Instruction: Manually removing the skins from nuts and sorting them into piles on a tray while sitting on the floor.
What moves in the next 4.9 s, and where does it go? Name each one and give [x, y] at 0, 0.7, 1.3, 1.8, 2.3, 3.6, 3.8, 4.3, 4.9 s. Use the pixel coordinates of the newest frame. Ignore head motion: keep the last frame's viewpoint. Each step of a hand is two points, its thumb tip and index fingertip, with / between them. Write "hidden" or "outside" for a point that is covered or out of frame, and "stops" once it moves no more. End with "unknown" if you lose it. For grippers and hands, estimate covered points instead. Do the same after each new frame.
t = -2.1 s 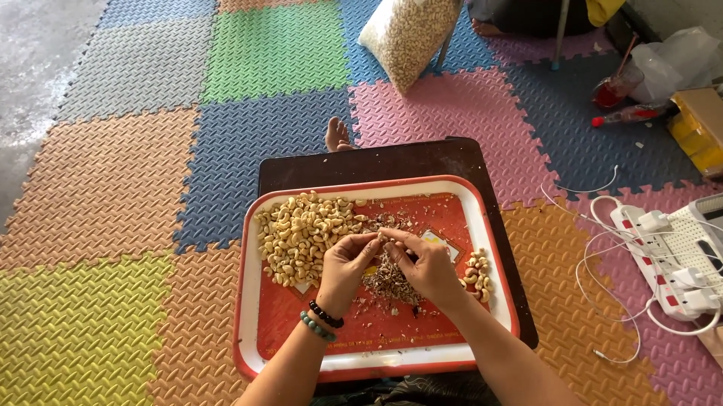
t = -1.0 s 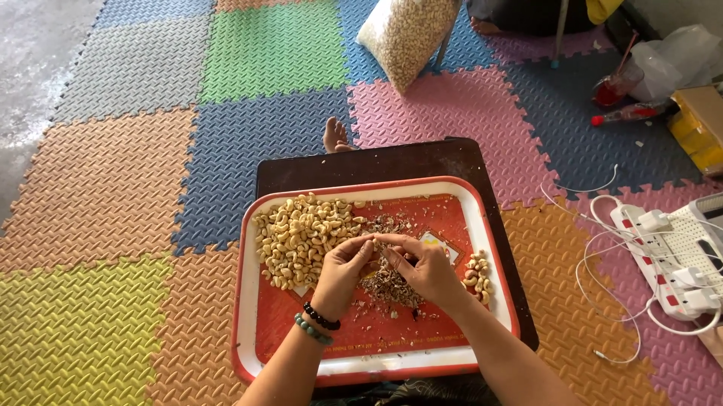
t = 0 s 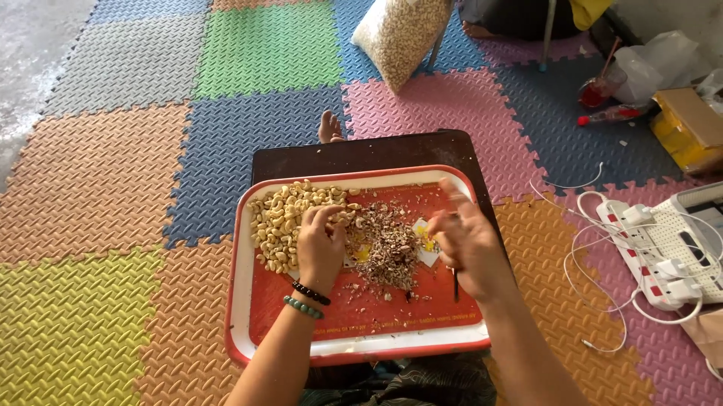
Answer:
small black-handled peeling knife: [455, 271] hidden hidden [451, 278] [410, 214] [398, 229] stops
cashew nut: hidden hidden [417, 233] [395, 223] [370, 212] stops
left hand: [343, 220]/[340, 207] [407, 255]/[416, 250] [435, 255]/[448, 257] [436, 251]/[435, 245] [365, 217]/[365, 204] [371, 217]/[371, 207] [371, 218]/[371, 208] [373, 219]/[372, 209] [367, 217]/[372, 208]

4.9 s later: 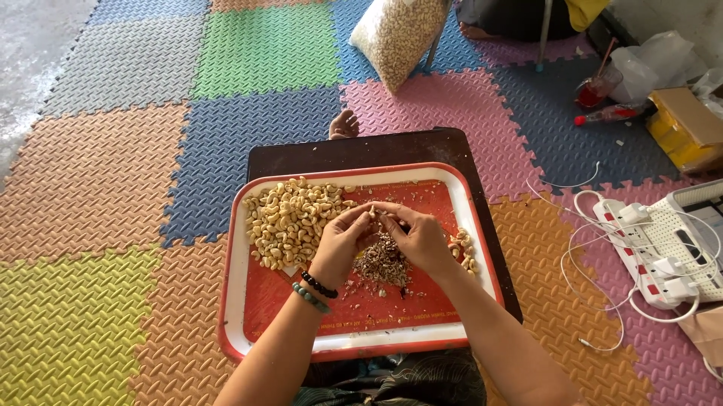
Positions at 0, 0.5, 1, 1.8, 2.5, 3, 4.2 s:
small black-handled peeling knife: [399, 223] [399, 222] [399, 223] [400, 225] [400, 223] [397, 225] [488, 231]
left hand: [365, 214]/[371, 205] [365, 214]/[373, 207] [360, 213]/[371, 211] [362, 215]/[371, 209] [366, 216]/[368, 204] [366, 217]/[368, 209] [340, 204]/[347, 195]
right hand: [382, 217]/[374, 205] [382, 214]/[374, 205] [380, 218]/[374, 211] [382, 219]/[372, 209] [381, 220]/[374, 206] [378, 221]/[370, 206] [462, 232]/[456, 204]

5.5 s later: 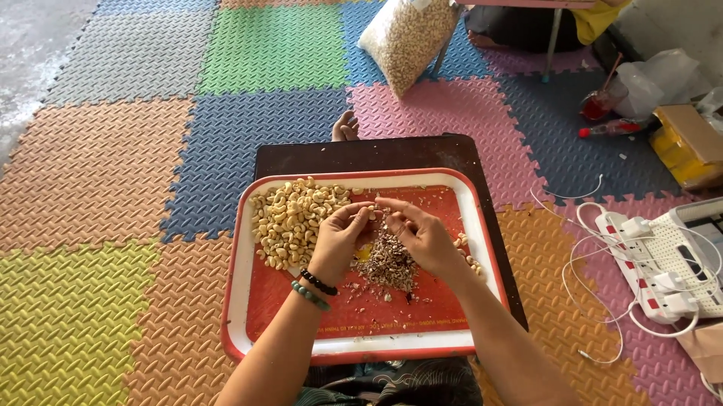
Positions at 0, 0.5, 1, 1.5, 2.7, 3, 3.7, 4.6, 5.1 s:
left hand: [364, 210]/[370, 204] [375, 216]/[378, 202] stops

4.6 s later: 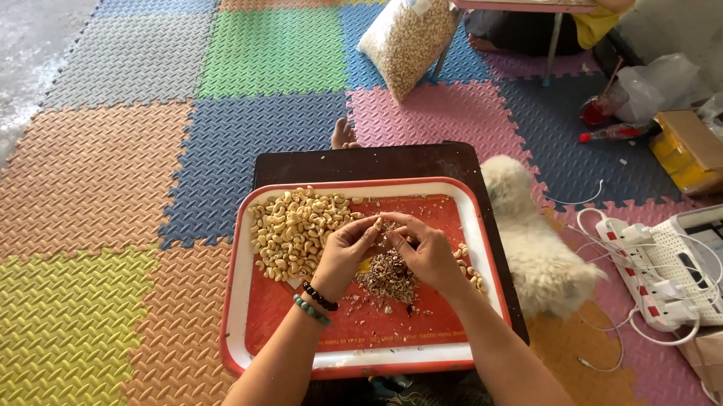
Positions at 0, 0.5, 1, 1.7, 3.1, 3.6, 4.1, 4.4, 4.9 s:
small black-handled peeling knife: [408, 238] [407, 241] [451, 240] [509, 239] [415, 239] [407, 242] [410, 239] [406, 241] [416, 239]
left hand: [376, 230]/[380, 218] [374, 231]/[378, 220] [367, 224]/[379, 225] [344, 210]/[338, 198] [370, 226]/[375, 216] [377, 231]/[378, 219] [375, 227]/[378, 214] [379, 232]/[379, 219] [373, 229]/[378, 217]
right hand: [388, 234]/[381, 216] [387, 237]/[383, 219] [394, 232]/[382, 218] [474, 234]/[467, 204] [392, 233]/[385, 216] [386, 233]/[379, 221] [390, 232]/[384, 218] [386, 236]/[379, 223] [396, 232]/[388, 219]

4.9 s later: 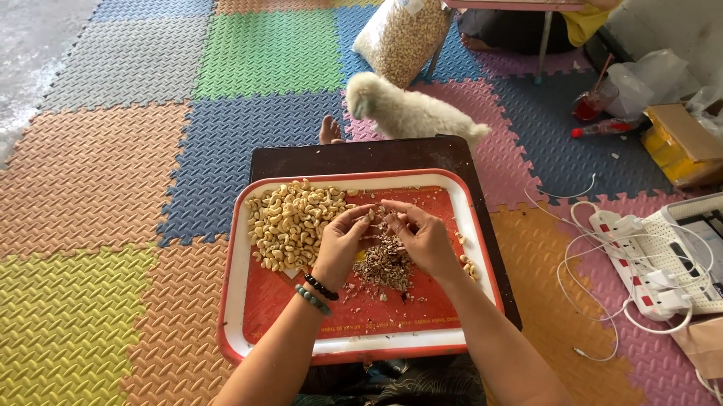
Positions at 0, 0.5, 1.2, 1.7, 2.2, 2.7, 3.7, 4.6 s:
small black-handled peeling knife: [408, 224] [402, 230] [466, 208] [444, 226] [403, 217] [400, 226] stops
cashew nut: hidden hidden hidden [416, 232] [373, 210] stops
left hand: [367, 217]/[371, 206] [364, 216]/[373, 210] [341, 204]/[343, 194] [386, 232]/[388, 211] [370, 216]/[373, 203] [368, 217]/[373, 210] [372, 217]/[374, 212] [372, 219]/[373, 206]
right hand: [388, 219]/[381, 206] [383, 224]/[375, 210] [445, 213]/[443, 182] [419, 233]/[417, 198] [385, 206]/[378, 191] [379, 219]/[371, 206] [386, 217]/[378, 207] [384, 223]/[377, 211]

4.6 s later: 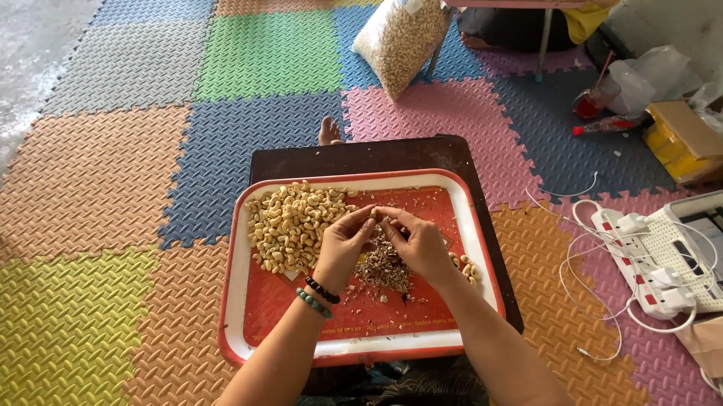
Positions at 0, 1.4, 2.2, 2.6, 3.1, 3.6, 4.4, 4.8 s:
small black-handled peeling knife: [401, 229] [402, 229] [403, 230] [407, 227] [406, 229] [413, 227] [486, 255] [436, 232]
left hand: [371, 221]/[372, 208] [363, 215]/[375, 215] [361, 214]/[375, 216] [361, 214]/[375, 216] [361, 215]/[374, 217] [367, 218]/[379, 220] [353, 218]/[357, 198] [397, 242]/[401, 221]
right hand: [382, 225]/[376, 213] [384, 223]/[375, 212] [385, 225]/[375, 214] [387, 224]/[378, 213] [386, 226]/[377, 216] [394, 223]/[384, 218] [460, 262]/[451, 225] [406, 243]/[407, 208]

